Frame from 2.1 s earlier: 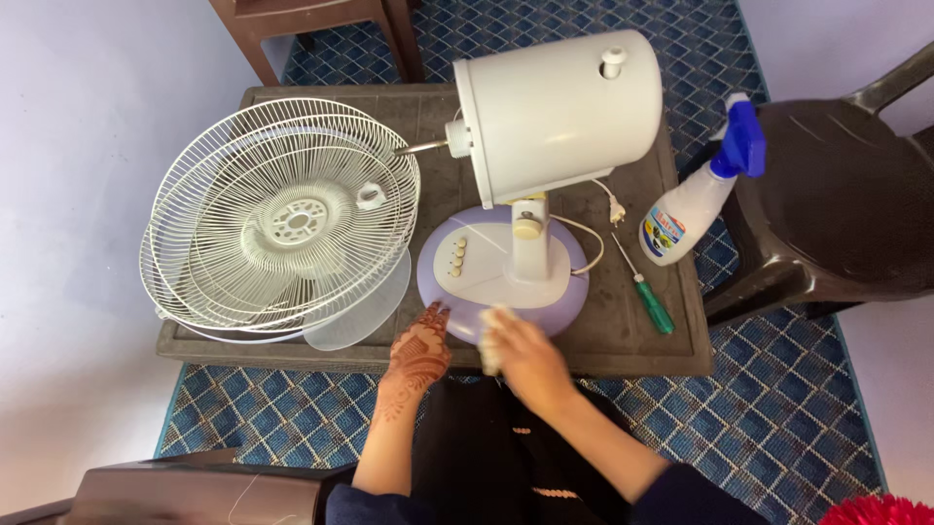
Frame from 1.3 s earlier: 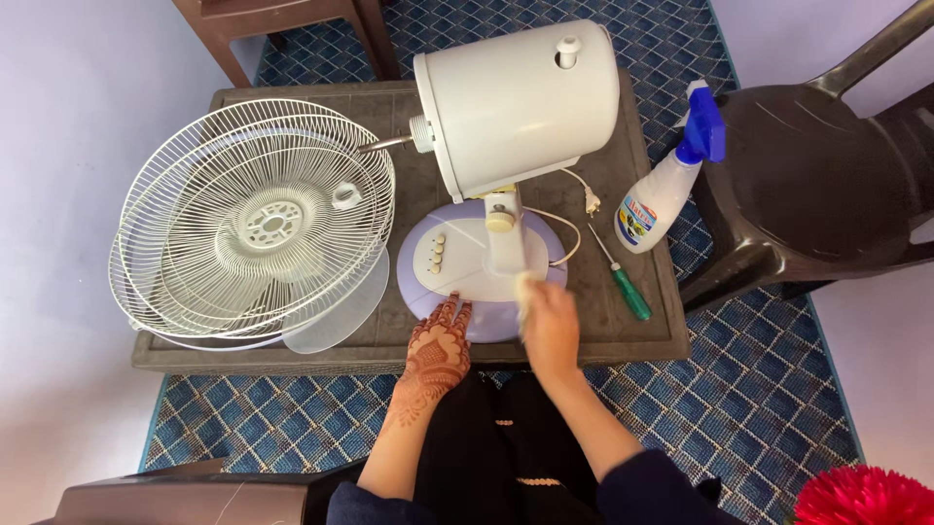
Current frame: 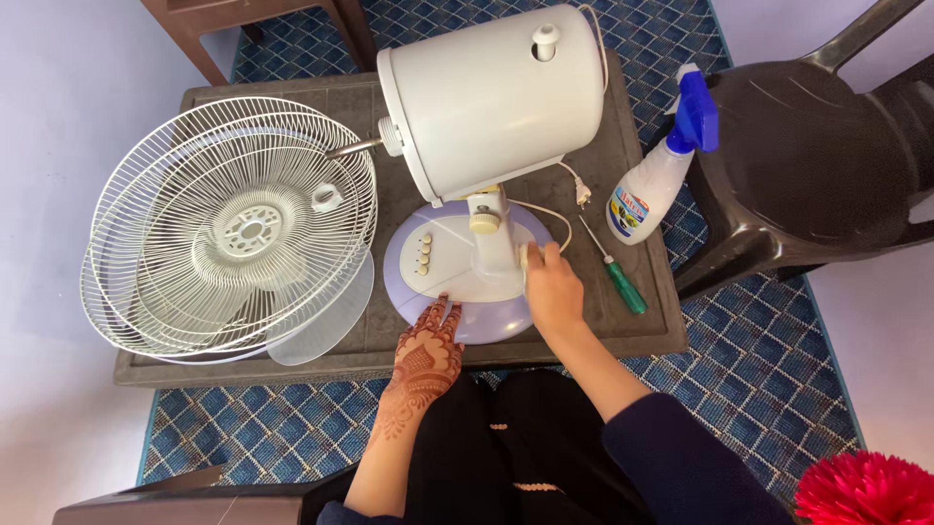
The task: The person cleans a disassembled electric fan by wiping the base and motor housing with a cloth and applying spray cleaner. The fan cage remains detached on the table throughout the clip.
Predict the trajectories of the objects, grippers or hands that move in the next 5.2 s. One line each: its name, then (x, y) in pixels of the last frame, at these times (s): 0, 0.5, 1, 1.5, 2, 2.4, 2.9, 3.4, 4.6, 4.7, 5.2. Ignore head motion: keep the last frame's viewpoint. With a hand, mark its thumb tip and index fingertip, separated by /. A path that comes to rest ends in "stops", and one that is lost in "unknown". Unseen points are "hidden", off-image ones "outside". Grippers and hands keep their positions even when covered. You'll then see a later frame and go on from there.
pale yellow cleaning cloth: (525, 262) (525, 262) (528, 280) (528, 282) (530, 278) (532, 285) (538, 307) (545, 238) (560, 322) (558, 323) (557, 329)
white fan body with lavender base: (486, 160) (486, 160) (488, 155) (500, 159) (501, 157) (504, 155) (498, 161) (489, 162) (480, 179) (469, 179) (475, 171)
left hand: (457, 343)/(454, 303) (457, 344)/(453, 302) (460, 344)/(455, 302) (463, 347)/(456, 304) (465, 346)/(457, 302) (466, 347)/(460, 301) (466, 348)/(459, 302) (506, 314)/(439, 260) (463, 220)/(464, 195) (450, 223)/(447, 190) (475, 276)/(450, 235)
right hand: (538, 285)/(537, 253) (537, 283)/(534, 251) (541, 286)/(539, 264) (542, 275)/(532, 258) (544, 275)/(535, 258) (544, 285)/(537, 256) (547, 298)/(539, 268) (545, 250)/(547, 244) (575, 323)/(576, 296) stops

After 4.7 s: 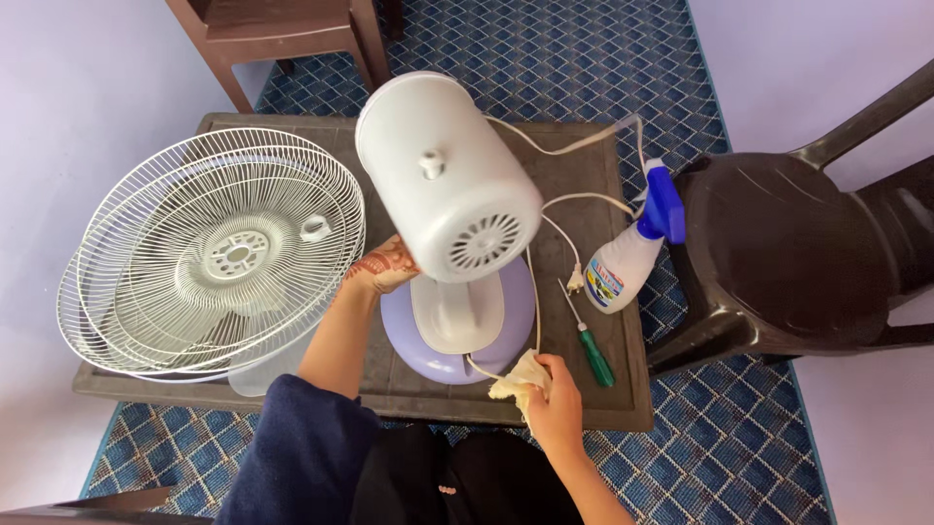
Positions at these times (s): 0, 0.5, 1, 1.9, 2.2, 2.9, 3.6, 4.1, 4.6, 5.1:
pale yellow cleaning cloth: (521, 381) (520, 386) (460, 352) (468, 367) (477, 360) (468, 360) (487, 331) (495, 362) (504, 378) (513, 357)
white fan body with lavender base: (454, 226) (456, 221) (467, 217) (486, 218) (486, 219) (482, 222) (473, 224) (476, 223) (470, 218) (470, 218)
left hand: (430, 266)/(432, 234) (445, 322)/(425, 279) (424, 386)/(429, 340) (424, 379)/(432, 340) (413, 360)/(417, 320) (459, 383)/(444, 327) (478, 377)/(431, 302) (481, 379)/(434, 303) (470, 368)/(465, 365) (446, 362)/(449, 342)
right hand: (536, 383)/(539, 357) (536, 385)/(539, 354) (486, 363)/(491, 319) (486, 377)/(463, 345) (449, 394)/(437, 348) (497, 381)/(486, 362) (494, 328)/(485, 301) (510, 369)/(501, 341) (499, 389)/(494, 357) (538, 347)/(532, 343)

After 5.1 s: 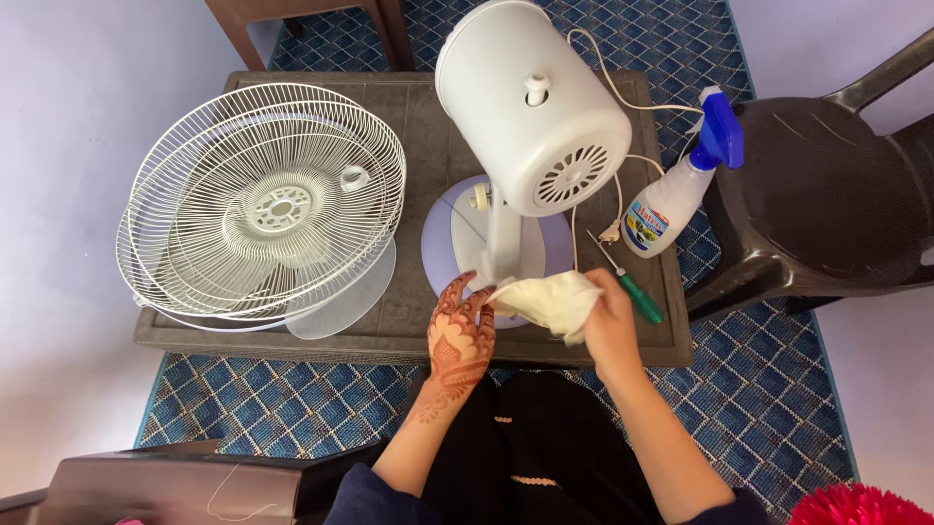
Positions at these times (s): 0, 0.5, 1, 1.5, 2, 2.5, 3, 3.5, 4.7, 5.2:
pale yellow cleaning cloth: (552, 303) (556, 314) (508, 330) (541, 290) (541, 307) (541, 327) (543, 137) (560, 108) (584, 127) (554, 236)
white fan body with lavender base: (522, 162) (522, 162) (522, 162) (509, 174) (510, 171) (512, 176) (500, 193) (517, 184) (515, 185) (530, 174)
left hand: (487, 310)/(489, 291) (523, 328)/(521, 328) (483, 308)/(495, 302) (486, 329)/(460, 279) (494, 333)/(465, 277) (468, 299)/(440, 257) (522, 52)/(543, 25) (513, 36)/(529, 32) (525, 48)/(539, 40) (526, 51)/(540, 44)
right hand: (577, 292)/(570, 289) (590, 252)/(583, 244) (519, 341)/(503, 286) (524, 321)/(521, 279) (517, 235)/(514, 217) (541, 326)/(533, 295) (533, 183)/(533, 108) (584, 97)/(579, 65) (613, 114)/(609, 75) (540, 233)/(594, 171)

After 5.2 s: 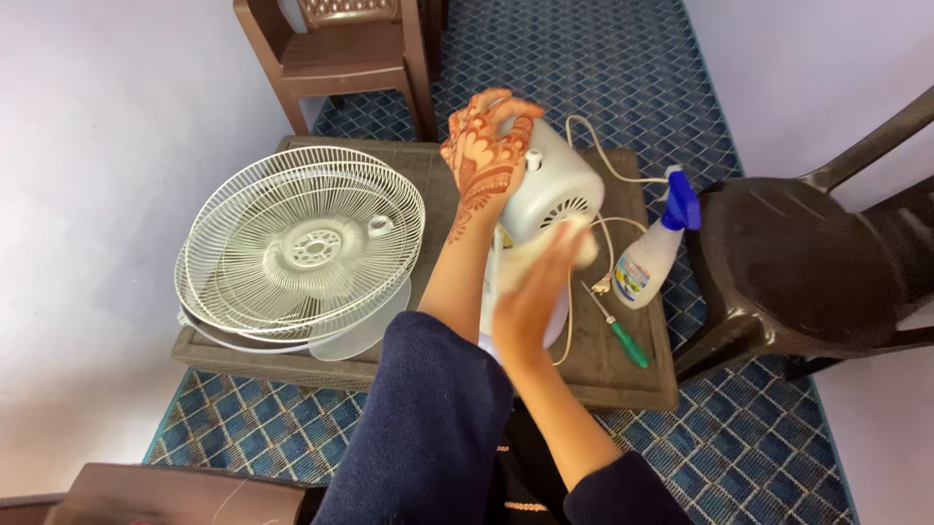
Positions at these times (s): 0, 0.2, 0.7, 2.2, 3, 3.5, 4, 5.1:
pale yellow cleaning cloth: (543, 252) (554, 210) (567, 220) (569, 141) (534, 182) (534, 177) (520, 177) (491, 210)
white fan body with lavender base: (533, 214) (523, 215) (527, 218) (531, 218) (516, 228) (521, 230) (512, 242) (513, 260)
left hand: (527, 119)/(538, 115) (528, 121)/(538, 114) (528, 121)/(538, 115) (476, 92)/(489, 84) (480, 96)/(509, 102) (478, 100)/(516, 106) (488, 116)/(522, 129) (473, 185)/(470, 178)
right hand: (532, 250)/(572, 204) (509, 255)/(562, 210) (535, 243)/(593, 197) (559, 134)/(542, 153) (529, 158)/(540, 153) (525, 145)/(539, 154) (510, 199)/(529, 154) (518, 194)/(493, 155)

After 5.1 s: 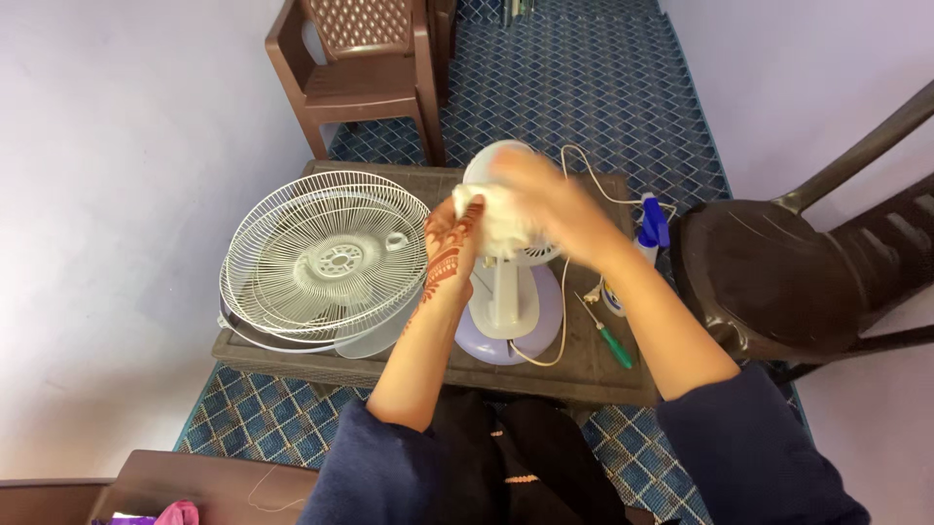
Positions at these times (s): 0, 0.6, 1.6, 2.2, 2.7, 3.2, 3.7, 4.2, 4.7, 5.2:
pale yellow cleaning cloth: (493, 216) (487, 190) (490, 184) (477, 183) (484, 198) (509, 231) (591, 239) (546, 170) (582, 250) (568, 247)
white fan body with lavender base: (509, 254) (528, 237) (517, 233) (516, 231) (517, 232) (522, 228) (533, 227) (526, 240) stops
left hand: (479, 196)/(477, 191) (521, 205)/(519, 175) (487, 196)/(481, 168) (477, 193)/(463, 178) (488, 206)/(465, 181) (521, 243)/(494, 210) (552, 196)/(537, 156) (515, 162)/(511, 148) (521, 176)/(516, 146) (521, 174)/(507, 142)
right hand: (513, 202)/(494, 173) (535, 160)/(528, 152) (535, 170)/(525, 150) (535, 167)/(527, 148) (537, 168)/(529, 149) (550, 160)/(542, 153) (601, 227)/(621, 197) (556, 191)/(554, 170) (561, 186)/(547, 193) (550, 172)/(530, 181)

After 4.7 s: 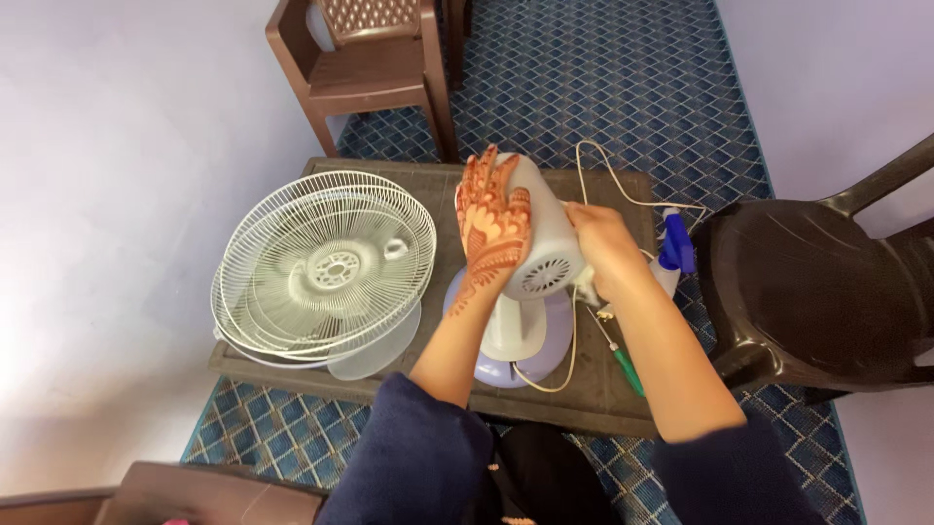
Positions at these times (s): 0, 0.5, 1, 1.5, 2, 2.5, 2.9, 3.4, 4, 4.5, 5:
pale yellow cleaning cloth: (585, 277) (569, 274) (551, 192) (545, 294) (522, 298) (548, 276) (548, 286) (522, 301) (535, 302) (563, 213) hidden
left hand: (515, 196)/(511, 160) (515, 194)/(500, 156) (523, 203)/(513, 166) (528, 202)/(524, 165) (535, 206)/(535, 169) (536, 204)/(536, 168) (534, 204)/(533, 170) (536, 204)/(533, 169) (530, 202)/(517, 165) (530, 192)/(488, 148) (518, 187)/(485, 152)
right hand: (562, 205)/(547, 211) (549, 190)/(528, 198) (549, 210)/(543, 180) (496, 323)/(538, 281) (482, 322)/(532, 277) (504, 298)/(562, 262) (500, 307)/(556, 271) (479, 322)/(524, 277) (497, 308)/(553, 268) (558, 198)/(543, 207) (533, 191)/(521, 179)

